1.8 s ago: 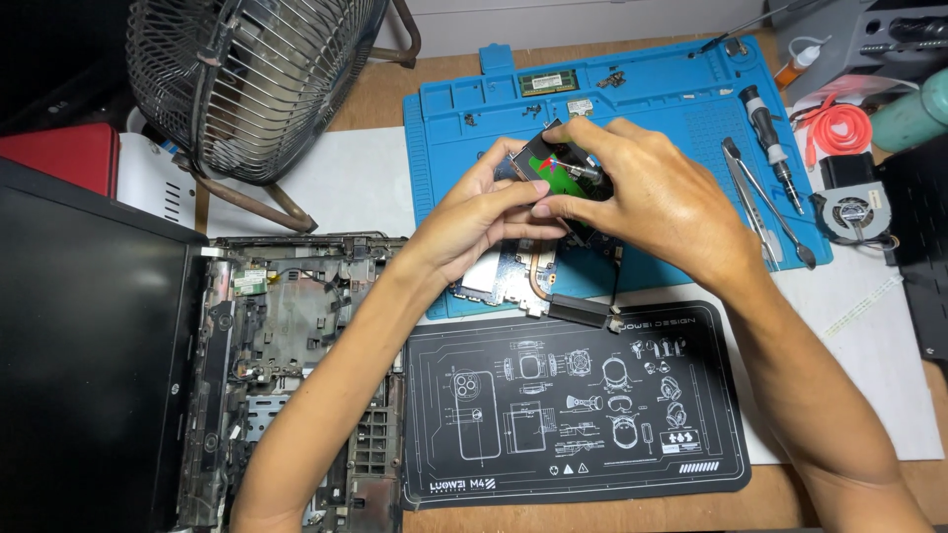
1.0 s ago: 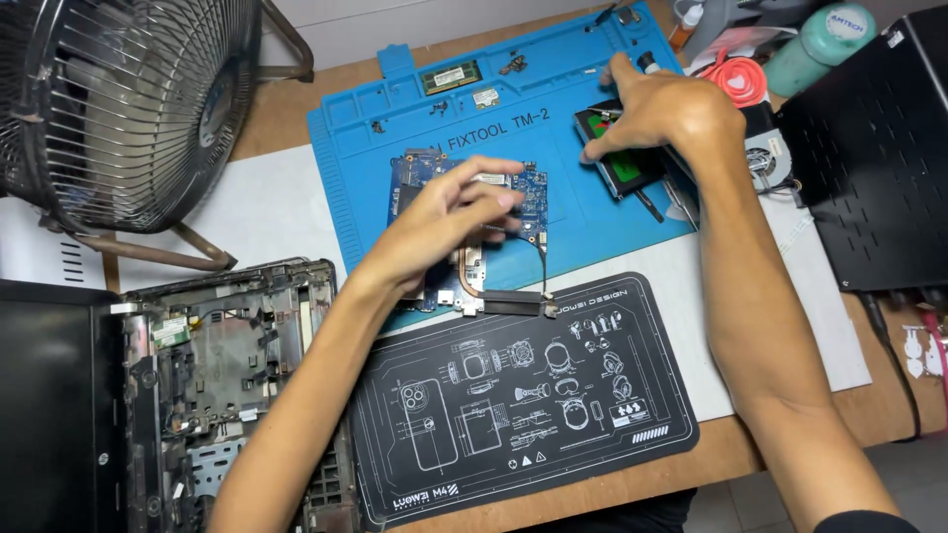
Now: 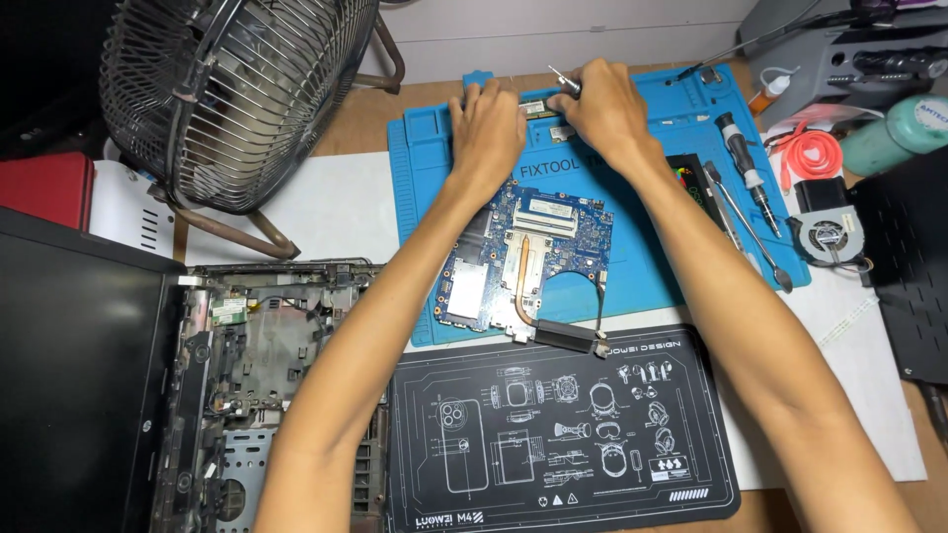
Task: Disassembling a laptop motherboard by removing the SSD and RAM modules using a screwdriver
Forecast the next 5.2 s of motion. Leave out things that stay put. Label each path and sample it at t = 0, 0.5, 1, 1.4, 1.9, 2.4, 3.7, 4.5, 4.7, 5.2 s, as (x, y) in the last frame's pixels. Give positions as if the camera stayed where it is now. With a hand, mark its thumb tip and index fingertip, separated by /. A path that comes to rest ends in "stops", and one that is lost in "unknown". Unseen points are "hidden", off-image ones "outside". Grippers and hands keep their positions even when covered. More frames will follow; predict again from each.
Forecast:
green RAM module: (536, 107) (533, 110) (534, 107) (533, 103) (543, 114) (541, 168) (545, 212) stops
black precision screwdriver: (569, 84) (560, 84) (579, 75) (588, 72) (605, 83) (605, 131) (590, 183) stops
left hand: (518, 111)/(513, 115) (520, 113)/(512, 125) (518, 113)/(519, 108) (521, 114)/(521, 89) (523, 123)/(522, 100) (518, 176)/(520, 163) (523, 215)/(540, 192) stops
right hand: (549, 101)/(567, 110) (534, 108)/(562, 111) (536, 101)/(561, 96) (540, 95)/(561, 89) (556, 106)/(562, 93) (557, 156)/(556, 148) (558, 213)/(561, 203) stops

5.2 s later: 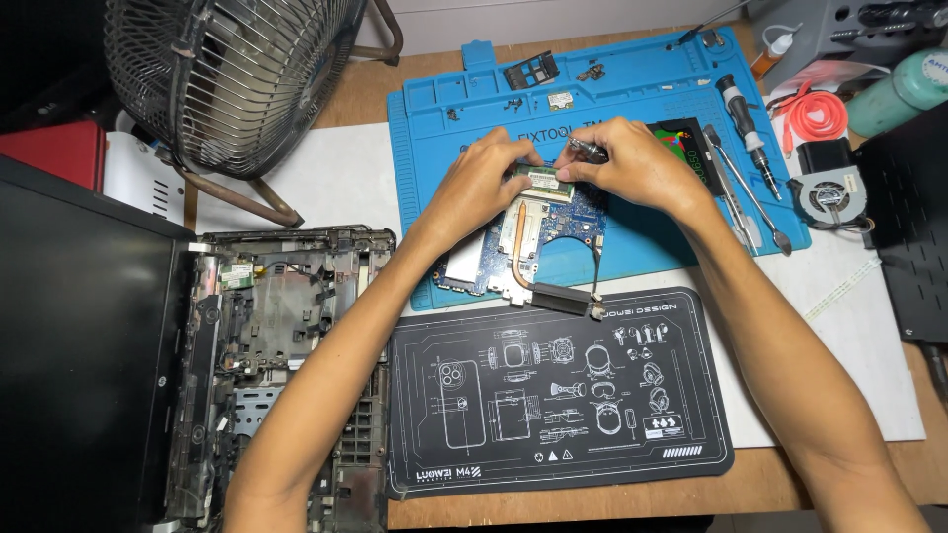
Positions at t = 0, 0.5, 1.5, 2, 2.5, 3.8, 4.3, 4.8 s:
black precision screwdriver: (590, 151) (581, 153) (578, 165) (576, 165) (557, 174) stops
right hand: (558, 176)/(561, 171) (560, 181)/(558, 173) (569, 189)/(556, 157) (568, 203)/(563, 164) (559, 211)/(563, 168) stops

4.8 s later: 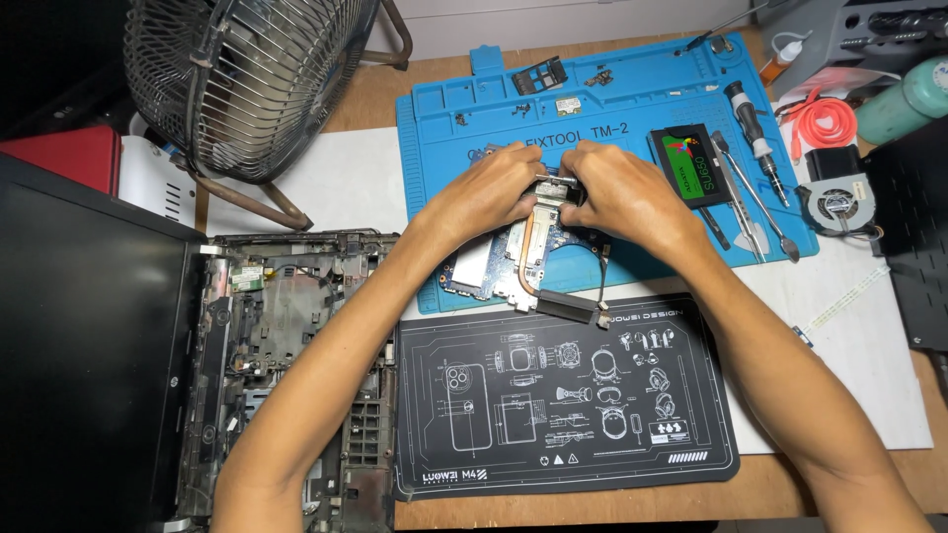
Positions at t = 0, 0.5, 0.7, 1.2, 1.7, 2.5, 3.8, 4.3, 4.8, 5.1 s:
black and green SSD: (690, 166) (690, 166) (690, 166) (692, 171) (693, 169) (728, 155) (828, 174) (847, 168) stops
green RAM module: (551, 190) (552, 190) (550, 190) (574, 187) stops
black precision screwdriver: (566, 181) (566, 178) (564, 181) (696, 119) (705, 126) (750, 89) hidden (804, 105) (755, 107) (737, 105)
left hand: (529, 201)/(541, 177) (529, 203)/(541, 177) (530, 202)/(541, 178) (591, 170)/(575, 171) (646, 149)/(640, 118) (682, 131)/(680, 124) (786, 148)/(784, 131) (733, 146)/(745, 120) (678, 163)/(701, 134) (673, 132)/(687, 122)
right hand: (562, 220)/(570, 180) (560, 219)/(569, 176) (558, 220)/(567, 180) (654, 158)/(684, 109) (661, 161)/(701, 122) (719, 117)/(721, 96) (768, 174)/(840, 132) (773, 119)/(798, 122) (746, 117)/(747, 100) (720, 123)/(717, 95)

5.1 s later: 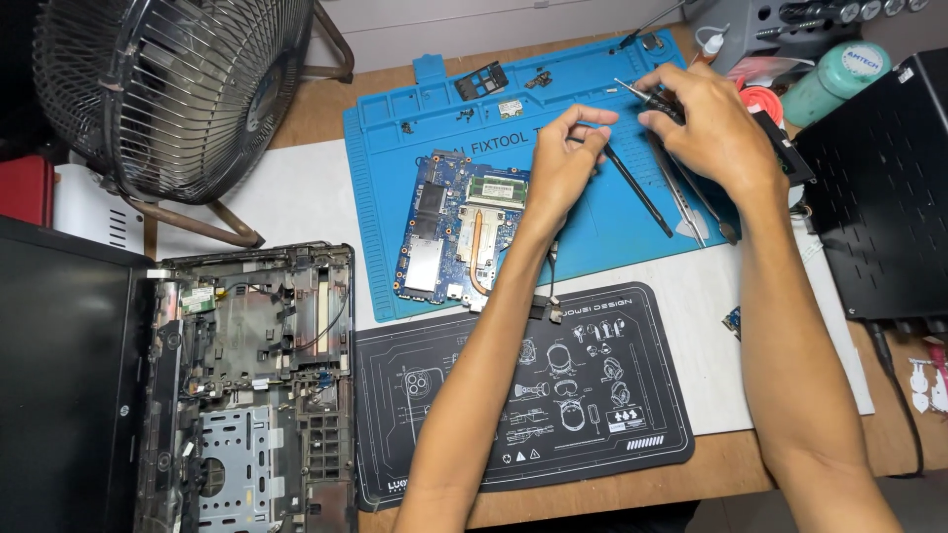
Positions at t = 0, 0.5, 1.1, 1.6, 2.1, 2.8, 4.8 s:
black precision screwdriver: (659, 101) (620, 109) (578, 89) (582, 89) (569, 91) stops
left hand: (605, 129)/(617, 120) (552, 120)/(563, 115) (523, 122)/(528, 115) (524, 122)/(527, 116) (516, 121)/(520, 117) (441, 130)/(435, 123) (444, 144)/(431, 139)
right hand: (646, 119)/(642, 92) (606, 133)/(606, 99) (577, 103)/(573, 86) (582, 106)/(578, 89) (561, 97)/(562, 89) (516, 156)/(525, 155) unknown

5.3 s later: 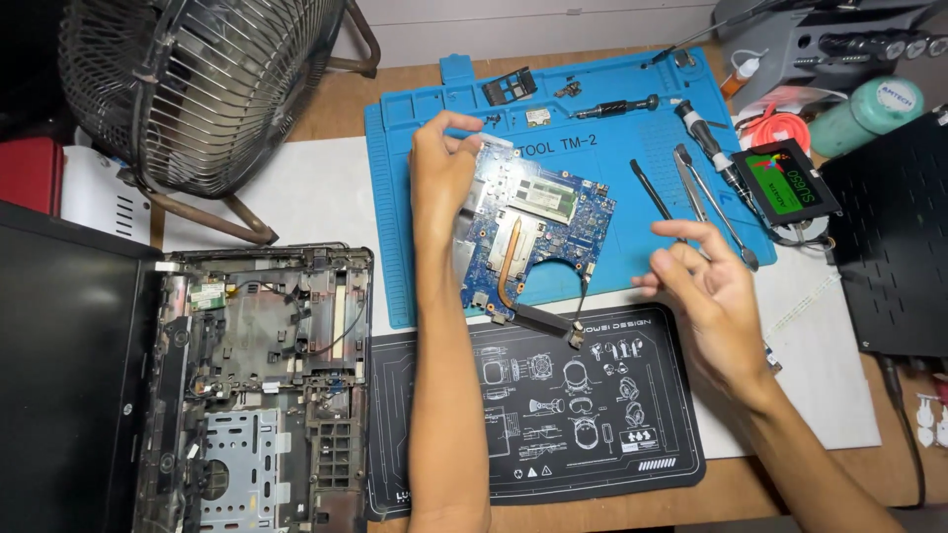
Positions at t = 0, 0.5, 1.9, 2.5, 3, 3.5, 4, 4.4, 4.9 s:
green RAM module: (545, 197) (586, 205) hidden hidden hidden hidden hidden hidden hidden
blue laptop motherboard: (521, 232) (565, 218) (652, 143) (582, 177) (596, 176) (605, 164) (600, 180) (605, 161) (601, 160)
left hand: (476, 140)/(483, 128) (516, 106)/(521, 88) (578, 88)/(550, 60) (519, 105)/(510, 113) (497, 75)/(492, 32) (485, 70)/(510, 77) (504, 100)/(509, 75) (518, 85)/(518, 77) (510, 80)/(511, 74)
right hand: (662, 261)/(661, 232) (650, 232)/(612, 223) (755, 166)/(694, 122) (653, 147)/(633, 145) (661, 119)/(640, 127) (675, 112)/(656, 134) (660, 122)/(644, 143) (674, 107)/(662, 137) (670, 108)/(656, 135)

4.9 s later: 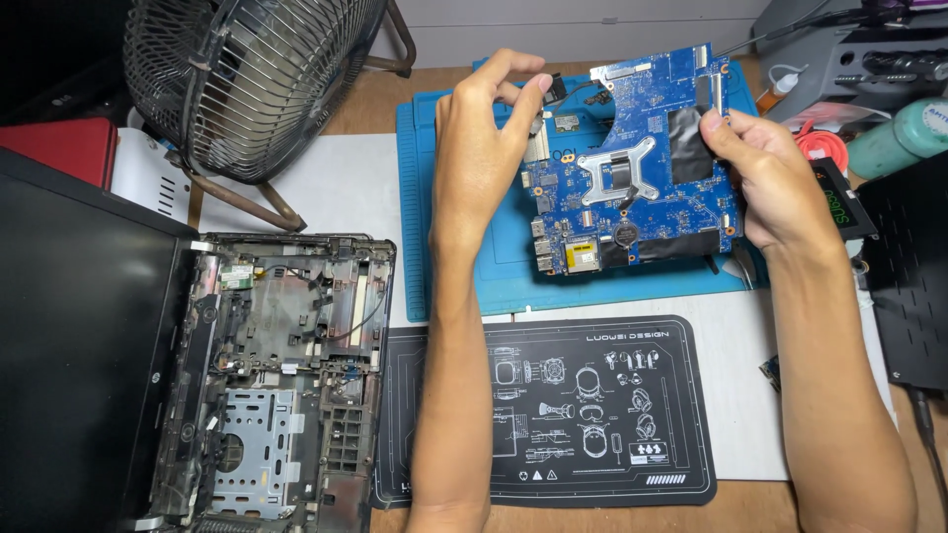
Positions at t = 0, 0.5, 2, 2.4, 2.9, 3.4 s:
blue laptop motherboard: (631, 164) (629, 169) (587, 190) (575, 196) (537, 214) (428, 292)
left hand: (547, 79)/(547, 73) (482, 127)/(532, 79) (517, 111)/(512, 122) (500, 116)/(496, 132) (465, 109)/(441, 123) (320, 182)/(289, 213)
right hand: (705, 116)/(688, 143) (702, 119)/(689, 147) (653, 145)/(631, 152) (619, 175)/(609, 180) (566, 196)/(554, 202) (451, 291)/(456, 257)

